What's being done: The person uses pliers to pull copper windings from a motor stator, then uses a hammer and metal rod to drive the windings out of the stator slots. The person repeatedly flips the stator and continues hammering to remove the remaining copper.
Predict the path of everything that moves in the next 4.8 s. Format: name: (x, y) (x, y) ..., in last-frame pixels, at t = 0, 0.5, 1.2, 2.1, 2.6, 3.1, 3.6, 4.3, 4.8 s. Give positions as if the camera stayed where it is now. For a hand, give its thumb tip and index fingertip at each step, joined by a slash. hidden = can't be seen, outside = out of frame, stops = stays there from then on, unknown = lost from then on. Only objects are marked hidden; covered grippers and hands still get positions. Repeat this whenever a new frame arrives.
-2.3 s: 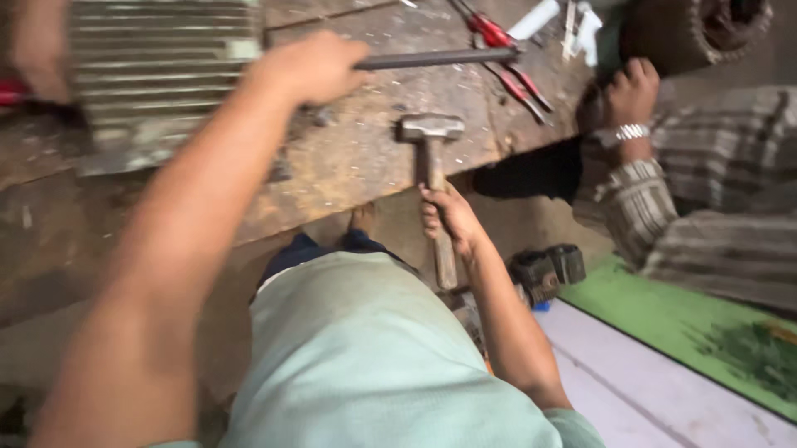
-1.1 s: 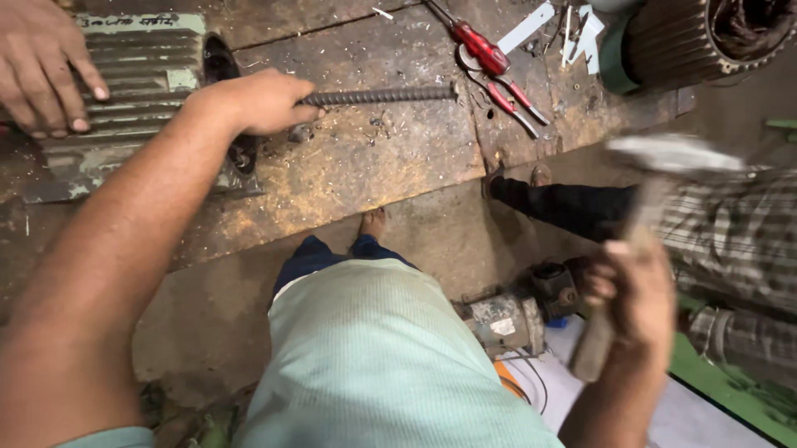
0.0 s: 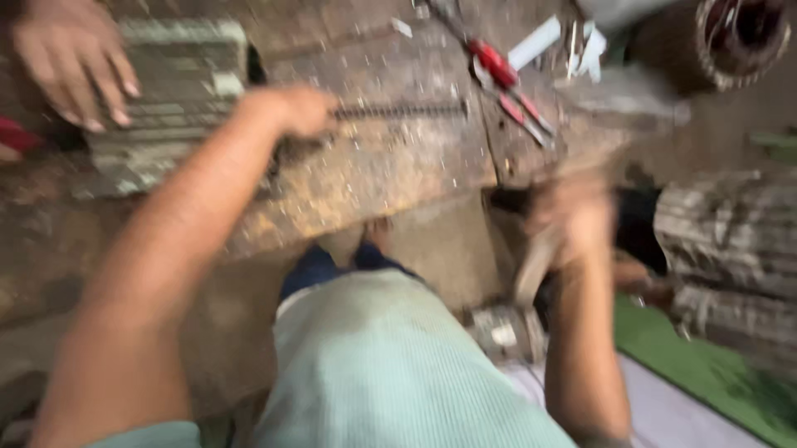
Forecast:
wooden-handled hammer: (579, 168) (735, 255) (700, 259) (740, 361) (537, 230) (719, 224) (664, 274) (446, 245) (717, 368)
ribbed metal rod: (336, 113) (327, 113) (321, 113) (313, 120) (307, 111) (314, 116) (305, 113) stops
left hand: (330, 128)/(331, 119) (325, 128)/(319, 123) (318, 129)/(315, 119) (307, 133)/(299, 126) (285, 125)/(286, 123) (293, 128)/(295, 125) (281, 127)/(285, 121) (301, 129)/(291, 113) (289, 125)/(297, 120)
right hand: (595, 181)/(586, 174) (691, 257)/(692, 256) (657, 267)/(664, 275) (762, 317)/(742, 320) (527, 245)/(533, 248) (736, 203)/(729, 202) (639, 290)/(632, 300) (448, 272)/(442, 254) (721, 330)/(724, 340)

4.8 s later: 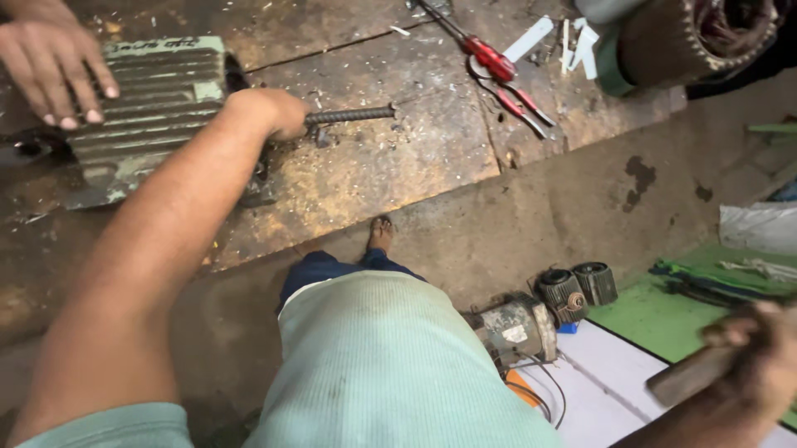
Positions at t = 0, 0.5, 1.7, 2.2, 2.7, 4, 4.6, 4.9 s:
wooden-handled hammer: (735, 348) (381, 233) (543, 184) (386, 170) (441, 150) (430, 154) (415, 148) (422, 138)
ribbed metal rod: (308, 118) (308, 118) (279, 140) (279, 140) (279, 140) (279, 140) hidden hidden
green finned motor stator: (156, 118) (156, 118) (156, 118) (156, 118) (156, 118) (156, 118) (156, 118) (164, 143)
left hand: (294, 131)/(302, 127) (298, 126)/(297, 120) (276, 122)/(274, 103) (121, 249)/(84, 232) (213, 325)/(196, 316) (106, 259)/(93, 249) (43, 204)/(25, 194) (70, 120)/(55, 137)
right hand: (735, 310)/(740, 320) (397, 254)/(393, 245) (522, 204)/(518, 193) (397, 200)/(393, 178) (441, 173)/(442, 171) (422, 176)/(443, 166) (419, 176)/(433, 150) (431, 162)/(438, 134)

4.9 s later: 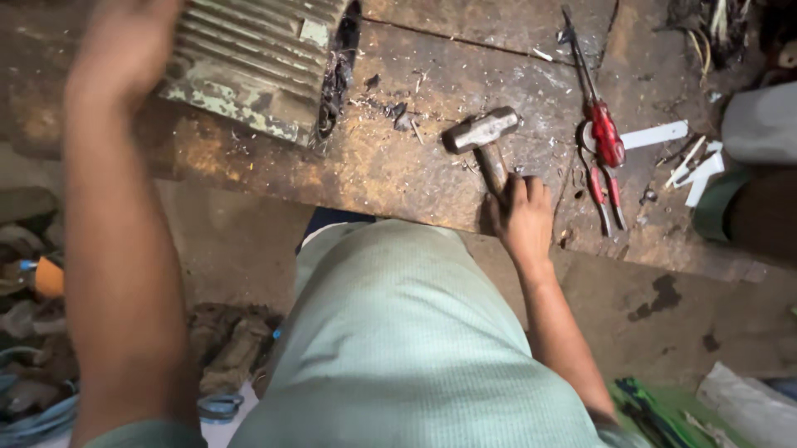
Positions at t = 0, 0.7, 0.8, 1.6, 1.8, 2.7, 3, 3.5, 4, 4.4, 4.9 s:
wooden-handled hammer: (496, 171) (490, 172) (488, 171) (493, 174) (496, 171) (550, 188) stops
green finned motor stator: (255, 56) (279, 51) (289, 58) (297, 55) (346, 65) (434, 100) (436, 102) (438, 92) (439, 88) (444, 89) (454, 99)
red-handled screwdriver: (598, 107) (598, 107) (598, 107) (598, 107) (598, 107) (598, 107) (598, 107) (597, 106) (605, 146) (566, 267) (547, 228)
left hand: outside outside outside outside (337, 27)/(256, 14) (357, 71)/(346, 36) (370, 85)/(351, 41) (370, 87)/(356, 37) (378, 84)/(376, 30) (430, 23)/(435, 40) (433, 57)/(416, 4)
right hand: (492, 198)/(514, 177) (484, 200)/(507, 181) (484, 200)/(505, 182) (489, 197)/(511, 183) (488, 189)/(521, 164) (478, 191)/(503, 151) (480, 188)/(505, 154) (597, 142)/(623, 122) (619, 172)/(619, 158) (573, 303)/(595, 273) (600, 296)/(597, 245)

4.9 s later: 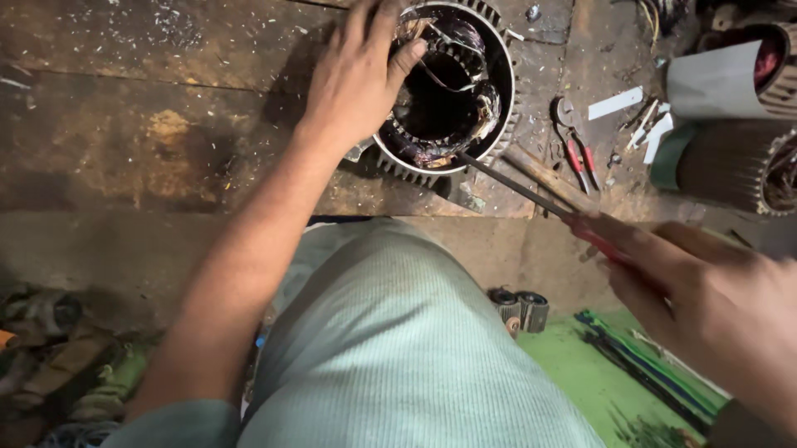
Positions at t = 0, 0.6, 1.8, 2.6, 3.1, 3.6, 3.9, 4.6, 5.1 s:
green finned motor stator: (438, 90) (443, 92) (438, 79) (398, 62) (378, 52) (384, 80) (376, 129) (261, 59) (249, 66)
red-handled screwdriver: (575, 221) (531, 243) (524, 67) (566, 98) (626, 37) stops
right hand: (614, 270)/(604, 223) (542, 281)/(551, 246) outside (558, 130)/(573, 128) (525, 66)/(540, 42) (437, 108)/(485, 62) (400, 201)/(450, 146) (200, 165)/(179, 89) (351, 226)/(371, 174)

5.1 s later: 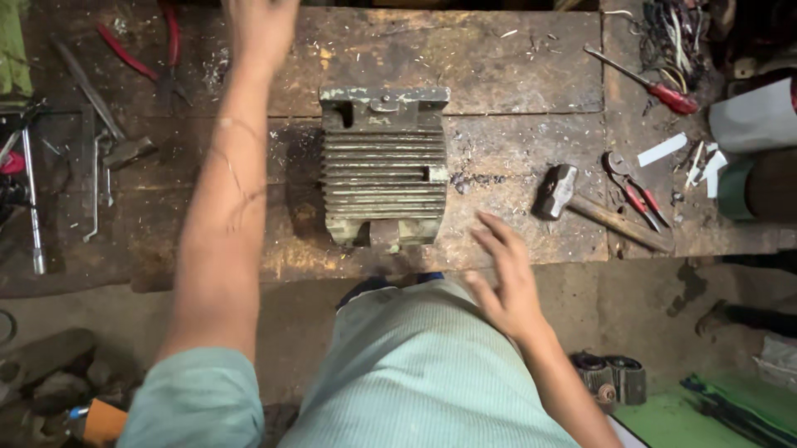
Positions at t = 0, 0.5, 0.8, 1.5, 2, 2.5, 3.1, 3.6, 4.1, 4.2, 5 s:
ribbed metal rod: hidden hidden (366, 263) (541, 239) (486, 208) (534, 167) (589, 153) (560, 161) (530, 169) (534, 174) (537, 168)
green finned motor stator: (384, 168) (384, 168) (384, 168) (384, 168) (384, 168) (384, 168) (389, 168) (403, 167) (379, 165) stops
right hand: (461, 275)/(473, 231) (527, 310)/(540, 277) (547, 335)/(590, 255) (601, 283)/(606, 271) (573, 238)/(569, 242) (576, 183)/(578, 182) (590, 157)/(589, 149) (575, 165)/(571, 151) (557, 173)/(562, 166) (555, 178)/(563, 169) (550, 226)/(569, 207)

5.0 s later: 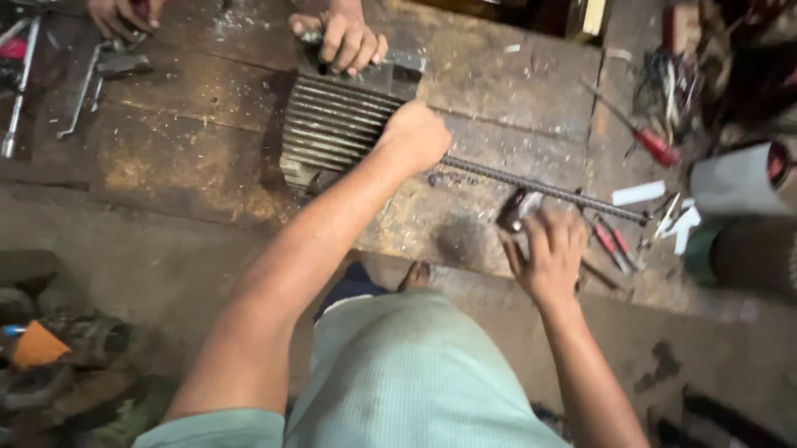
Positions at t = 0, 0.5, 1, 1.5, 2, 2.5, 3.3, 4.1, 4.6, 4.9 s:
wooden-handled hammer: (554, 236) (553, 228) (531, 249) (542, 266) outside (625, 311) (711, 296) (694, 321) (684, 335) hidden
ribbed metal rod: (511, 179) (510, 163) (511, 168) (513, 171) (483, 176) (466, 173) (474, 162) (470, 153) (458, 146) (461, 148)
left hand: (435, 146)/(428, 149) (428, 129)/(424, 127) (428, 131)/(422, 131) (420, 130)/(415, 127) (410, 167)/(405, 151) (394, 148)/(383, 144) (405, 142)/(390, 138) (397, 134)/(387, 139) (386, 130)/(378, 133) (387, 133)/(379, 137)
right hand: (509, 234)/(529, 218) (549, 242)/(578, 225) (526, 269)/(521, 262) (533, 286)/(533, 276) outside (606, 317)/(606, 318) (689, 293)/(692, 295) unknown

